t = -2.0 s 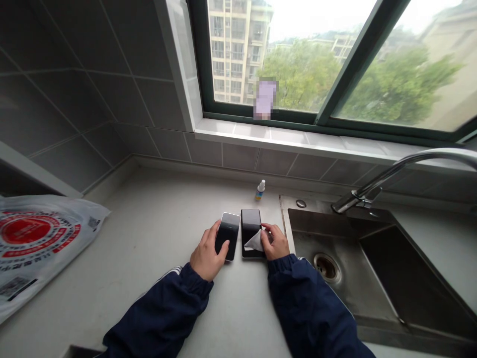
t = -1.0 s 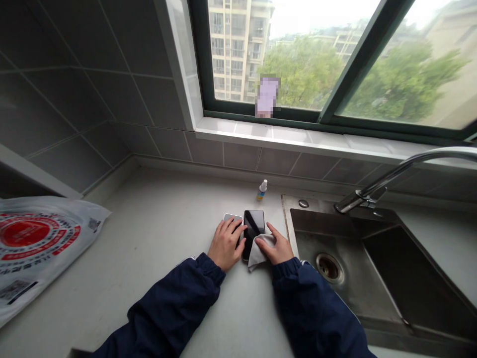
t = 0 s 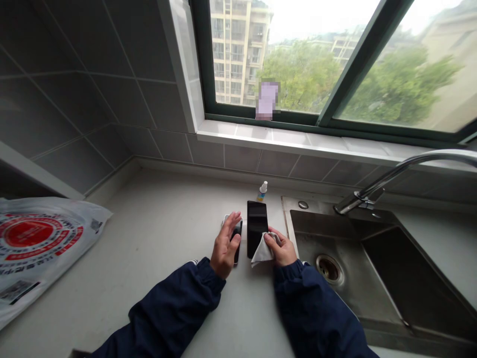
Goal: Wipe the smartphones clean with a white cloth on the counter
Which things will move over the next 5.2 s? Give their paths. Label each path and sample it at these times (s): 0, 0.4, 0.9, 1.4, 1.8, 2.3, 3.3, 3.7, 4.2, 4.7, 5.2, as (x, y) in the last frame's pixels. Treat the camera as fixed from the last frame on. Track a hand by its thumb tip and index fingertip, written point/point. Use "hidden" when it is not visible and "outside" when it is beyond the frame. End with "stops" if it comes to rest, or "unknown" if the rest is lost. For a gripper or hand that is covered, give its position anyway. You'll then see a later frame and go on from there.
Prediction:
black-screen smartphone with white back: (257, 229) (245, 244) (245, 249) (240, 246) (243, 248) (242, 248) (246, 259) (238, 240) (247, 263) (243, 247) (240, 252)
white cloth: (262, 250) (252, 259) (254, 256) (243, 255) (244, 242) (243, 240) (255, 235) (231, 259) (252, 236) (238, 252) (251, 237)
left hand: (238, 234)/(235, 213) (233, 230)/(249, 224) (238, 234)/(254, 227) (233, 231)/(251, 228) (235, 234)/(250, 230) (236, 235)/(252, 231) (239, 236)/(254, 230) (218, 225)/(244, 225) (234, 231)/(259, 232) (227, 225)/(254, 226) (230, 226)/(252, 225)
right hand: (265, 234)/(264, 227) (252, 245)/(255, 235) (257, 245)/(266, 241) (243, 263)/(241, 253) (243, 261)/(243, 238) (238, 266)/(238, 241) (241, 264)/(245, 236) (227, 298)/(222, 262) (243, 264)/(244, 235) (238, 281)/(229, 263) (253, 259)/(247, 239)

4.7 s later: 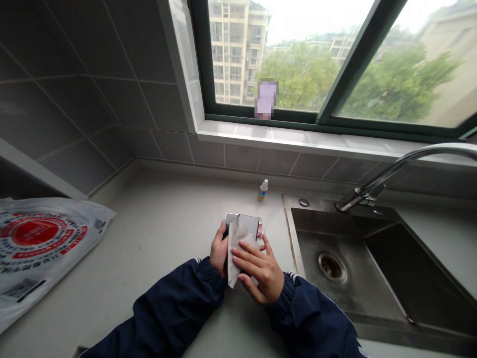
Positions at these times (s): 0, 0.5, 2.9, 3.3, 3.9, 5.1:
white cloth: (240, 249) (252, 234) (249, 244) (247, 246) (254, 236) (253, 233)
right hand: (240, 277)/(232, 259) (255, 256)/(248, 236) (256, 274)/(244, 252) (252, 283)/(241, 259) (259, 257)/(249, 239) (261, 251)/(252, 234)

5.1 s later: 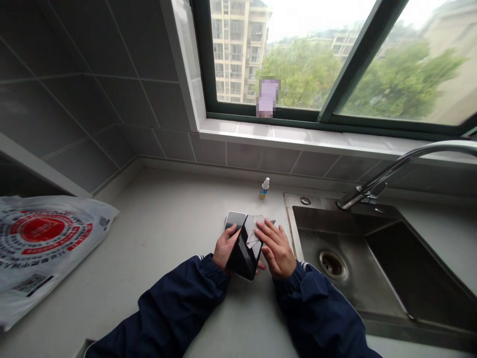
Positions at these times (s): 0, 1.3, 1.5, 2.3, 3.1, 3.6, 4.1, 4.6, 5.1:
black-screen smartphone with white back: (245, 249) (246, 249) (247, 249) (247, 254) (250, 257) (250, 256) (249, 248) (247, 242) (251, 257)
white cloth: (256, 231) (257, 230) (257, 230) (255, 233) (256, 230) (254, 231) (244, 249) (241, 251) (255, 230)
left hand: (240, 225)/(258, 224) (242, 224)/(260, 222) (242, 225)/(261, 222) (241, 225)/(260, 223) (242, 227)/(260, 224) (243, 227)/(262, 225) (233, 223)/(263, 233) (229, 222)/(259, 231) (239, 227)/(261, 226)
right hand: (264, 248)/(255, 231) (264, 247)/(255, 230) (264, 246)/(256, 229) (256, 255)/(248, 236) (254, 256)/(249, 233) (253, 258)/(249, 234) (240, 292)/(233, 260) (238, 290)/(229, 266) (253, 256)/(246, 236)

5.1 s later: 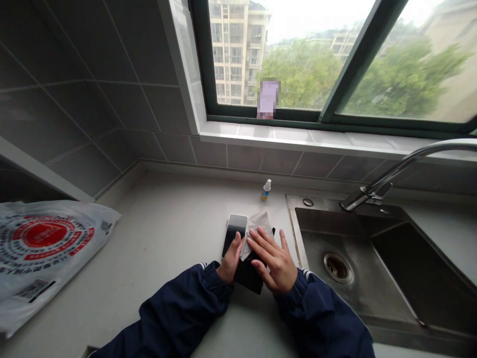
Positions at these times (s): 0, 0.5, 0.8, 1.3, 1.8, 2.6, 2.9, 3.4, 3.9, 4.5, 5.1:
black-screen smartphone with white back: (253, 262) (255, 269) (253, 259) (245, 241) (241, 240) (253, 258) (255, 266) (252, 260) (245, 243) (250, 248) (246, 245)
white cloth: (256, 234) (256, 233) (253, 238) (240, 247) (249, 239) (263, 232) (260, 229) (256, 235) (242, 242) (245, 241) (254, 236)
left hand: (241, 231)/(263, 229) (247, 237)/(270, 238) (239, 232)/(266, 237) (222, 223)/(253, 224) (222, 222)/(246, 215) (243, 230)/(264, 228) (248, 235)/(268, 232) (244, 234)/(267, 232) (226, 225)/(256, 230) (231, 227)/(262, 235) (232, 226)/(254, 221)
right hand: (255, 260)/(248, 239) (257, 258)/(251, 236) (248, 272)/(242, 247) (238, 292)/(231, 264) (251, 272)/(242, 253) (267, 247)/(264, 225) (262, 250)/(262, 226) (248, 270)/(247, 239) (239, 292)/(232, 262) (242, 282)/(235, 255) (253, 263)/(247, 241)

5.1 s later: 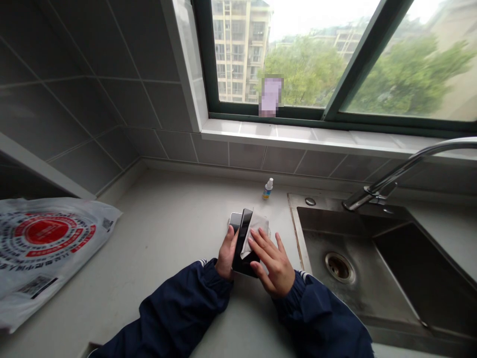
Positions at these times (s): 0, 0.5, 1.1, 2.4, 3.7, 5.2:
black-screen smartphone with white back: (247, 244) (247, 240) (254, 259) (257, 257) (255, 251) (250, 245)
white cloth: (256, 235) (242, 250) (259, 235) (258, 233) (263, 230) (253, 237)
left hand: (233, 225)/(255, 220) (231, 225)/(261, 236) (243, 232)/(265, 231) (242, 233)/(261, 231) (238, 229)/(260, 226) (233, 226)/(258, 224)
right hand: (255, 262)/(249, 240) (242, 294)/(233, 266) (255, 263)/(251, 239) (257, 264)/(250, 242) (261, 252)/(258, 232) (253, 271)/(246, 246)

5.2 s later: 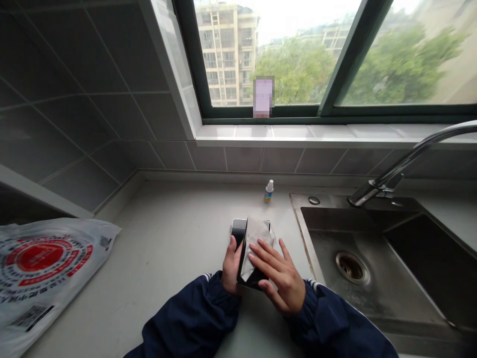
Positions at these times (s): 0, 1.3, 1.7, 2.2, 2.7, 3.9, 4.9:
black-screen smartphone with white back: (254, 254) (252, 253) (260, 273) (251, 248) (243, 244) (235, 246) (243, 245)
white cloth: (256, 245) (262, 238) (263, 236) (246, 258) (255, 260) (281, 248) (252, 262)
left hand: (235, 235)/(261, 230) (239, 237)/(260, 233) (252, 244)/(272, 242) (230, 232)/(267, 237) (231, 231)/(257, 228) (231, 230)/(246, 225) (228, 228)/(244, 219)
right hand: (260, 283)/(250, 256) (267, 275)/(256, 251) (270, 262)/(266, 236) (249, 297)/(240, 276) (268, 281)/(256, 278) (287, 241)/(286, 237) (255, 292)/(241, 276)

